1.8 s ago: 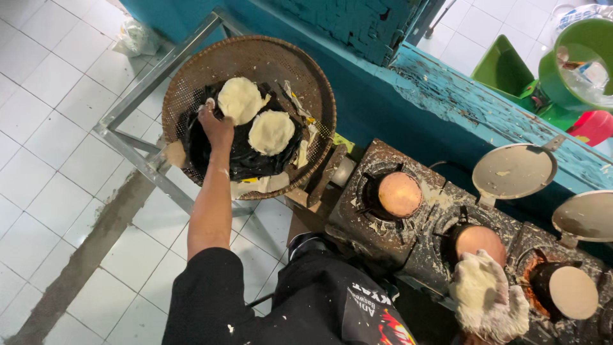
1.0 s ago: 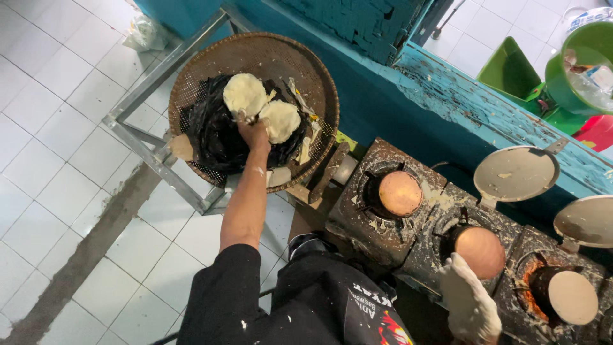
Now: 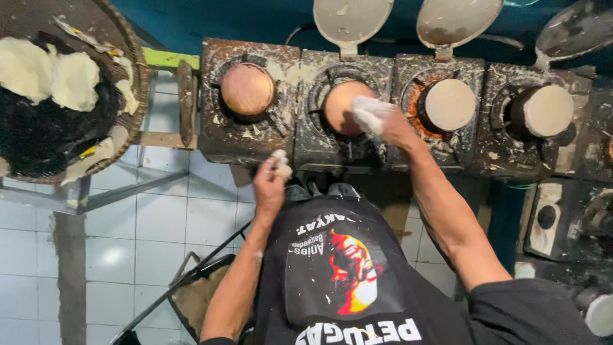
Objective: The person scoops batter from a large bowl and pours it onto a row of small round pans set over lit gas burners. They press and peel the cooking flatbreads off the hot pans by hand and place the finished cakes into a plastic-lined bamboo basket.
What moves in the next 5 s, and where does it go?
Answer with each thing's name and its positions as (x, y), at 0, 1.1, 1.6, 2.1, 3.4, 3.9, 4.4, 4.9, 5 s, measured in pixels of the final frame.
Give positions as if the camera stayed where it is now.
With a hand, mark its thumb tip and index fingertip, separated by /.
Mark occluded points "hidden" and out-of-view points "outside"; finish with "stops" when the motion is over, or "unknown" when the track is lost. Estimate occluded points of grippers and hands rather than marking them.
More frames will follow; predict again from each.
lump of sticky white dough: (370, 115) (351, 93) (389, 41) (395, 50) (236, 76) (237, 79) (275, 47) (227, 42) (227, 46)
left hand: (280, 168)/(277, 154) (359, 153)/(347, 143) (359, 150)/(346, 144) (333, 148)/(321, 139) (285, 117)/(277, 113) (289, 124)/(282, 119) (293, 123)/(286, 120) stops
right hand: (360, 115)/(353, 107) (344, 73)/(336, 73) (392, 24)/(372, 23) (400, 23)/(374, 31) (220, 79)/(208, 69) (219, 95)/(211, 71) (277, 2)/(258, 26) (202, 33)/(207, 28) (210, 7)/(211, 23)

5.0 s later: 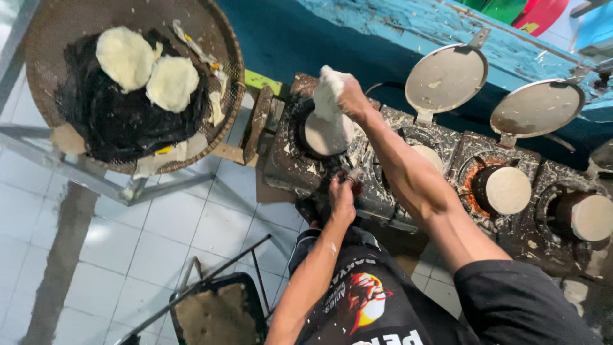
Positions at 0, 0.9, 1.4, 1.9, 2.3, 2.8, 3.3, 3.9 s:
lump of sticky white dough: (329, 96) (370, 270) (402, 255) (377, 289) (366, 313) (310, 342) outside hidden
left hand: (357, 168)/(351, 164) (376, 255)/(375, 245) (335, 298)/(321, 283) (346, 308)/(330, 293) (363, 319)/(347, 311) outside outside outside
right hand: (331, 63)/(320, 72) (358, 258)/(345, 264) (387, 242)/(377, 258) (372, 295)/(359, 296) (360, 309)/(334, 309) outside outside outside

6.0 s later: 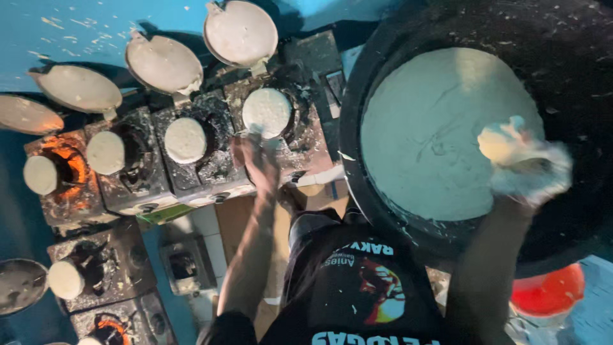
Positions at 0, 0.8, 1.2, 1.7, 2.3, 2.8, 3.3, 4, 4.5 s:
lump of sticky white dough: (517, 158) (391, 203) (284, 108) (269, 102) (283, 91) (280, 103) (309, 114) (254, 134) (188, 144)
stack of thin round flatbreads: (266, 112) (304, 116) (200, 141) (200, 142) (195, 139) (199, 141) (194, 144) (138, 134) (122, 150)
left hand: (267, 146)/(261, 133) (273, 117)/(260, 98) (184, 144)/(168, 131) (184, 149)/(165, 135) (202, 152)/(195, 142) (206, 158)/(198, 147) (209, 160)/(197, 152) (119, 154)/(114, 144) (122, 171)/(120, 161)
right hand: (549, 150)/(536, 151) (431, 195)/(405, 180) (276, 107)/(280, 94) (259, 100)/(267, 87) (270, 102)/(275, 88) (278, 107)/(280, 95) (297, 109)/(297, 103) (245, 118)/(239, 115) (177, 154)/(178, 139)

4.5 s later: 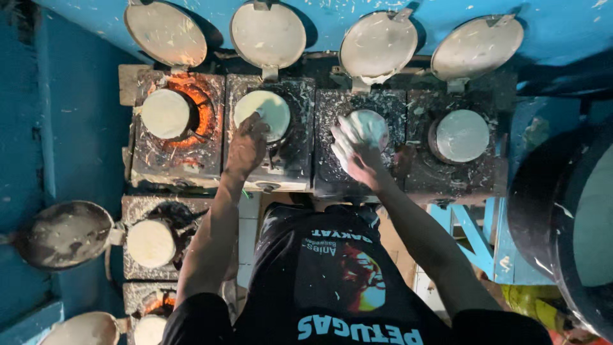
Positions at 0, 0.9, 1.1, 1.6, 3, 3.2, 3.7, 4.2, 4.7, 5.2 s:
lump of sticky white dough: (358, 137) (343, 153) (366, 129) (339, 141) (306, 120) (262, 106) (269, 107) (275, 100) (273, 111) (308, 103)
stack of thin round flatbreads: (262, 115) (267, 113) (266, 114) (263, 115) (100, 182) (133, 238) (157, 234) (163, 236) (161, 242) (151, 242)
left hand: (262, 139)/(267, 128) (280, 132)/(271, 115) (288, 142)/(274, 118) (277, 138)/(270, 120) (115, 203)/(100, 192) (146, 239)/(134, 232) (181, 252)/(168, 241) (192, 259)/(174, 243) (174, 259)/(151, 243) (155, 214)/(142, 203)
right hand: (342, 144)/(345, 128) (331, 155)/(332, 136) (356, 136)/(360, 117) (330, 135)/(332, 115) (305, 122)/(296, 117) (255, 112)/(247, 99) (255, 115)/(253, 102) (264, 117)/(265, 107) (260, 123)/(260, 113) (300, 102)/(302, 96)

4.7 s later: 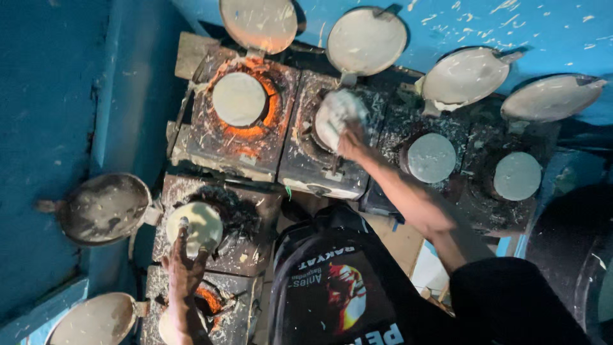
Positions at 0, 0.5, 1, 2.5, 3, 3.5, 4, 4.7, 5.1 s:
lump of sticky white dough: (339, 115) (375, 113) (406, 150) (235, 82) (249, 73) (236, 90) (213, 139) (261, 175) (189, 225)
stack of thin round flatbreads: (194, 228) (193, 228) (193, 228) (198, 221) (198, 223) (198, 224) (197, 228) (157, 244) (162, 327)
left hand: (208, 248)/(184, 227) (202, 200)/(192, 186) (253, 122)/(244, 94) (224, 242)/(207, 229) (227, 242)/(207, 231) (228, 244)/(204, 231) (226, 251)/(204, 234) (156, 268)/(132, 260) (179, 335)/(163, 327)
right hand: (324, 124)/(323, 113) (368, 111)/(368, 105) (421, 123)/(399, 128) (228, 105)/(234, 89) (237, 101)/(246, 83) (237, 116)/(239, 97) (216, 160)/(219, 142) (248, 156)/(238, 165) (189, 234)/(183, 227)

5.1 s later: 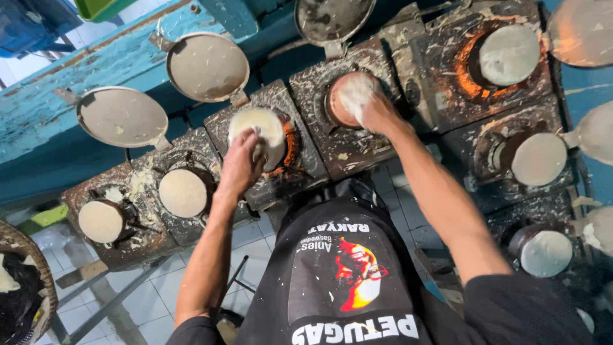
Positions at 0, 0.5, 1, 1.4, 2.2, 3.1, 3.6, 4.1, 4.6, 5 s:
lump of sticky white dough: (357, 96) (365, 90) (373, 91) (369, 86) (421, 65) (267, 143) (264, 144) (251, 139) (276, 145) (291, 180)
stack of thin round flatbreads: (257, 136) (262, 142) (262, 142) (260, 141) (258, 141) (183, 188) (189, 187) stops
left hand: (264, 156)/(262, 137) (267, 177)/(264, 155) (272, 177)/(266, 152) (269, 169)/(263, 152) (262, 170)/(263, 153) (195, 211)/(188, 201) (198, 214)/(195, 200) (199, 215)/(193, 198) (219, 192)/(199, 189) (194, 193)/(186, 187)
right hand: (351, 101)/(348, 91) (362, 102)/(370, 88) (352, 96)/(357, 70) (347, 92)/(354, 68) (437, 45)/(407, 41) (262, 163)/(252, 148) (257, 162)/(244, 140) (241, 145)/(233, 128) (259, 142)/(256, 135) (289, 149)/(273, 153)

